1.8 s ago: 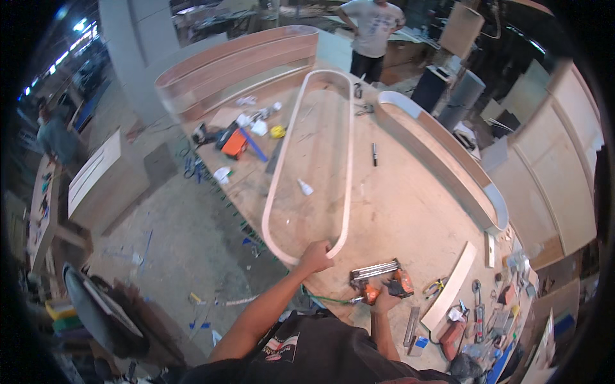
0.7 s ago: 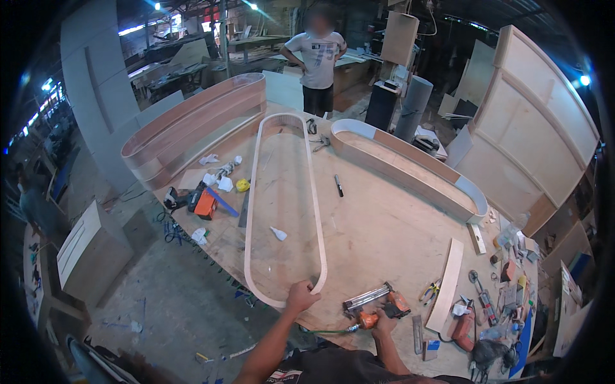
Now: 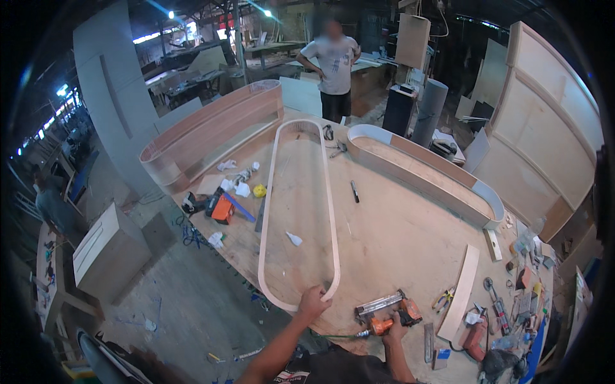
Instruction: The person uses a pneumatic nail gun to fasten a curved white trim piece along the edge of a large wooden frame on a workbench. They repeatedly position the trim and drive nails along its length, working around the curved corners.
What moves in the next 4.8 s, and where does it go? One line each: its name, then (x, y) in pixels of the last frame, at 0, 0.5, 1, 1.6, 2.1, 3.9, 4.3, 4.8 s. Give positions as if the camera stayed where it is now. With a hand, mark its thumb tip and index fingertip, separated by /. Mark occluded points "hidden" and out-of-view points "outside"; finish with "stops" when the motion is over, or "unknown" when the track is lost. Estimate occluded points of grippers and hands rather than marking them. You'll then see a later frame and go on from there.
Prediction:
orange pneumatic nail gun: (390, 313) (394, 313) (394, 323) (402, 333) (392, 335) (376, 309) (362, 302) (353, 298)
oval wooden frame with white rim: (299, 211) (292, 216) (292, 215) (295, 215) (297, 210) (295, 253) (296, 260) (299, 263)
thin white notched trim strip: (250, 354) (245, 355) (253, 354) (253, 353) (252, 352) (246, 356) (259, 352) (264, 348)
left hand: (331, 300)/(324, 294) (323, 306)/(315, 301) (327, 302)/(321, 299) (326, 303)/(318, 299) (337, 286)/(330, 283) (317, 311)/(313, 301) (319, 312)/(315, 303) (321, 309)/(318, 304)
right hand: (395, 312)/(397, 312) (396, 313)/(399, 311) (391, 325)/(401, 316) (398, 339)/(411, 319) (387, 343)/(402, 321) (368, 308)/(381, 296) (351, 303)/(363, 288) (341, 298)/(352, 280)

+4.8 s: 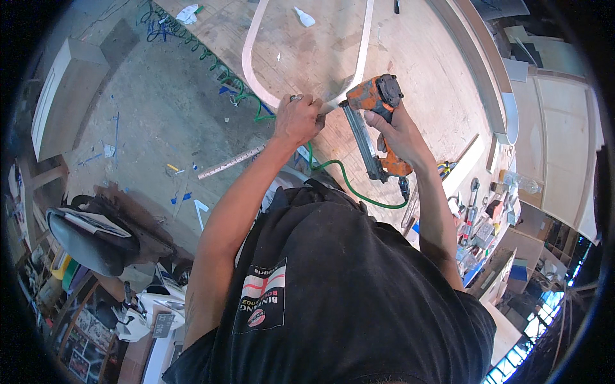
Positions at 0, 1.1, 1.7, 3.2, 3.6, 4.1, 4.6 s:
orange pneumatic nail gun: (377, 119) (383, 123) (373, 122) (402, 162) (398, 158) (408, 169) (397, 170)
oval wooden frame with white rim: (307, 48) (307, 46) (308, 48) (305, 39) (310, 29) (313, 24) (308, 35)
thin white notched trim strip: (235, 160) (236, 159) (236, 157) (230, 154) (235, 155) (258, 140) (298, 119)
left hand: (320, 117)/(318, 109) (321, 116)/(317, 111) (322, 118)/(320, 110) (323, 109)/(317, 102) (325, 106)/(312, 104) (303, 117)/(306, 99) (296, 125)/(305, 104)
right hand: (365, 113)/(380, 95) (373, 117)/(385, 105) (364, 118)/(376, 102) (405, 152)/(409, 145) (402, 149)/(403, 143) (416, 158)/(412, 154) (401, 159)/(406, 150)

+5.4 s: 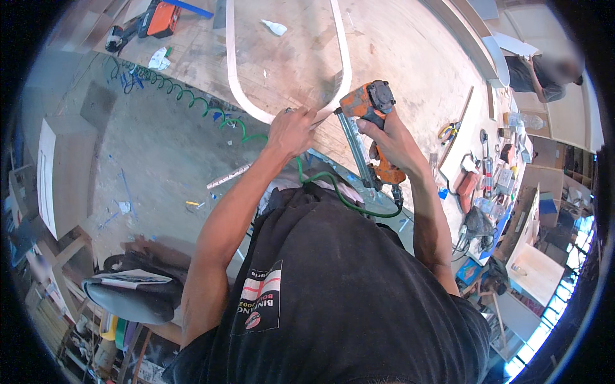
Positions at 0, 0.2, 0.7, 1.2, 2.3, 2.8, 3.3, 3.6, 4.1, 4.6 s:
orange pneumatic nail gun: (370, 125) (368, 123) (367, 121) (375, 120) (367, 122) (384, 132) (384, 137) (378, 130) (390, 128) (390, 128)
oval wooden frame with white rim: (289, 54) (288, 55) (288, 57) (288, 55) (289, 64) (288, 58) (286, 49) (285, 46) (286, 41) (285, 40)
right hand: (361, 124)/(370, 104) (359, 122)/(369, 100) (357, 120)/(370, 100) (365, 116)/(377, 95) (358, 121)/(370, 101) (381, 123)/(383, 112) (398, 131)/(388, 137) (388, 134)/(386, 161) (345, 115)/(345, 101) (333, 113)/(322, 105)

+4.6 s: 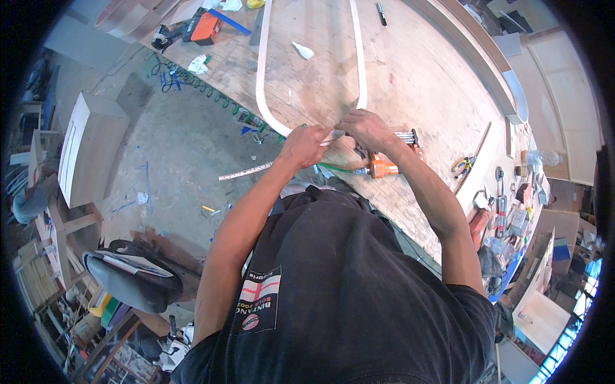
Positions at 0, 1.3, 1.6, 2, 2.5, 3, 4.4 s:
oval wooden frame with white rim: (311, 62) (312, 72) (312, 75) (312, 74) (315, 75) stops
thin white notched trim strip: (250, 171) (240, 166) (242, 159) (242, 158) (247, 154) (253, 155) (247, 162)
left hand: (324, 147)/(328, 132) (310, 152)/(308, 138) (309, 151)/(308, 138) (310, 151)/(310, 139) (315, 151)/(314, 142) stops
right hand: (349, 136)/(339, 127) (341, 140)/(335, 131) (342, 141)/(335, 132) (343, 143)/(337, 132) (343, 146)/(339, 135) (348, 145)/(347, 137) (391, 131)/(396, 121)

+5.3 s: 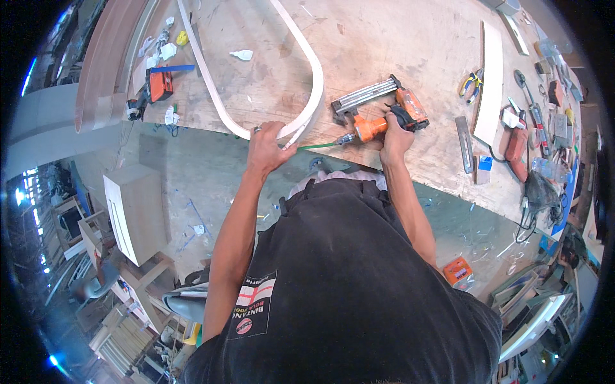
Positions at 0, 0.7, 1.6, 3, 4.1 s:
orange pneumatic nail gun: (382, 109) (417, 119) (293, 133) (297, 131) (335, 139)
oval wooden frame with white rim: (255, 63) (254, 62) (266, 77) (267, 75) (265, 71)
thin white notched trim strip: (296, 137) (296, 137) (252, 190) (257, 183) (253, 169)
left hand: (294, 146)/(285, 128) (295, 148)/(286, 125) (306, 142)/(312, 113) (306, 141)/(314, 113) (320, 126)/(307, 120)
right hand: (389, 114)/(394, 114) (418, 120)/(438, 114) (338, 114)/(354, 81) (340, 115)/(357, 81) (364, 126)/(386, 99)

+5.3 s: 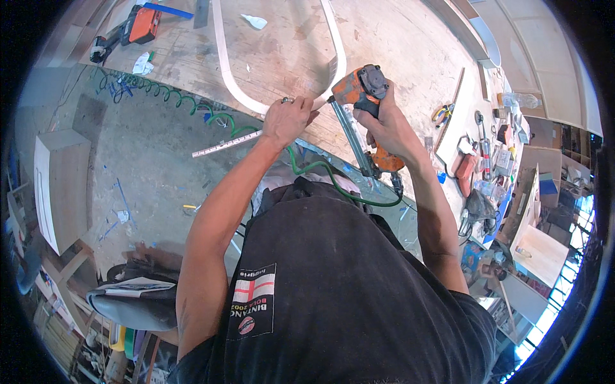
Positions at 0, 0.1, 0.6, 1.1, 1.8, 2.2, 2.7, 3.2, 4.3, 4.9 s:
thin white notched trim strip: (231, 144) (230, 143) (232, 141) (233, 140) (232, 139) (232, 139) (232, 138) (231, 136) stops
right hand: (359, 112)/(374, 89) (356, 111)/(372, 89) (356, 107)/(372, 83) (362, 106)/(383, 84) (368, 110)/(387, 89) (357, 110)/(376, 86) (353, 111)/(373, 88) (362, 106)/(381, 86) (357, 109)/(376, 89) (354, 111)/(372, 90)

